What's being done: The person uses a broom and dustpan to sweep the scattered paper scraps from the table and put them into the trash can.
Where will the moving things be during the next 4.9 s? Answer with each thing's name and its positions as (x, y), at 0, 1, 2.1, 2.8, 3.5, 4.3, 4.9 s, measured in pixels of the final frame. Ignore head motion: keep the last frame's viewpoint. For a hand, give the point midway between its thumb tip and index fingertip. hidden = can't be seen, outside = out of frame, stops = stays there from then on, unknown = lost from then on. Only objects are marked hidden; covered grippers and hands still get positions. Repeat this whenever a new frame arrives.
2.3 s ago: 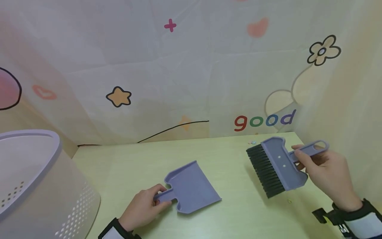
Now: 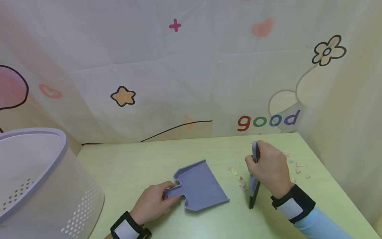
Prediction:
purple dustpan: (200, 187) (200, 187) (199, 187) (199, 187) (199, 187) (179, 181) (144, 170)
purple hand broom with black bristles: (254, 176) (243, 157) (215, 173) (224, 176) (220, 174) (265, 189) (282, 204)
colorful paper scraps: (239, 179) (231, 173) (203, 183) (199, 185) (199, 185) (176, 182) (140, 171)
left hand: (183, 189) (183, 189) (183, 187) (183, 187) (183, 188) (163, 185) (125, 182)
right hand: (252, 153) (241, 140) (215, 151) (220, 153) (222, 151) (270, 161) (290, 177)

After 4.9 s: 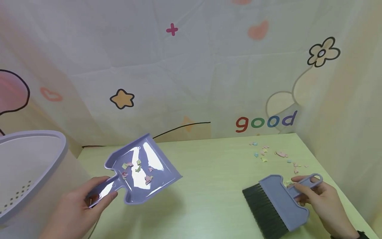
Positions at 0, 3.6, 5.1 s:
purple dustpan: (142, 171) (92, 131) (195, 188)
purple hand broom with black bristles: (280, 204) (276, 208) (282, 179)
colorful paper scraps: (138, 171) (285, 165) (285, 165)
left hand: (123, 183) (73, 156) (178, 189)
right hand: (288, 177) (285, 182) (292, 156)

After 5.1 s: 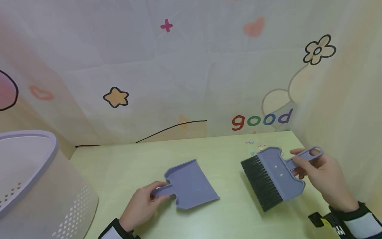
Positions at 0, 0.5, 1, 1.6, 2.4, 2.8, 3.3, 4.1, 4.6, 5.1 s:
purple hand broom with black bristles: (276, 176) (270, 140) (266, 140) (245, 138) (234, 181) (245, 165) (245, 172) (211, 167) (208, 166) (247, 148)
colorful paper scraps: (279, 163) (279, 163) (279, 163) (279, 163) (279, 163) (279, 163) (279, 163) (219, 185) (187, 192) (188, 192)
right hand: (286, 153) (275, 122) (266, 127) (245, 137) (232, 189) (249, 156) (243, 150) (206, 155) (211, 149) (247, 135)

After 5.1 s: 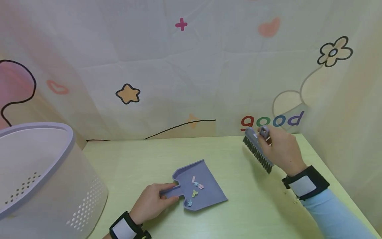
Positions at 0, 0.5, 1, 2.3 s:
purple hand broom with black bristles: (257, 149) (282, 146) (258, 145) (237, 176)
right hand: (258, 136) (279, 128) (255, 134) (239, 156)

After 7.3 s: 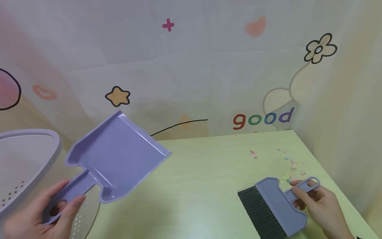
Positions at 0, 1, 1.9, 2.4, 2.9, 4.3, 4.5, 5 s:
purple dustpan: (118, 157) (180, 184) (185, 185) stops
purple hand broom with black bristles: (276, 206) (267, 207) (309, 201) (274, 173) (241, 165) (221, 169) (217, 175) (252, 142)
left hand: (93, 181) (161, 185) (169, 185) stops
right hand: (287, 181) (285, 187) (305, 174) (271, 152) (238, 145) (221, 176) (221, 177) (253, 134)

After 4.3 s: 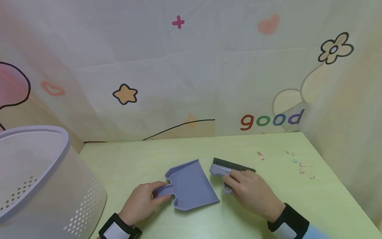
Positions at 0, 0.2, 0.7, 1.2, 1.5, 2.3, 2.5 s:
purple hand broom with black bristles: (228, 171) (224, 176) (261, 143) (241, 154) (217, 164) (218, 170) (238, 168)
colorful paper scraps: (299, 174) (299, 174) (299, 174) (299, 174) (266, 177) (199, 184) (199, 184)
right hand: (228, 178) (229, 179) (262, 136) (241, 156) (215, 167) (224, 147) (245, 144)

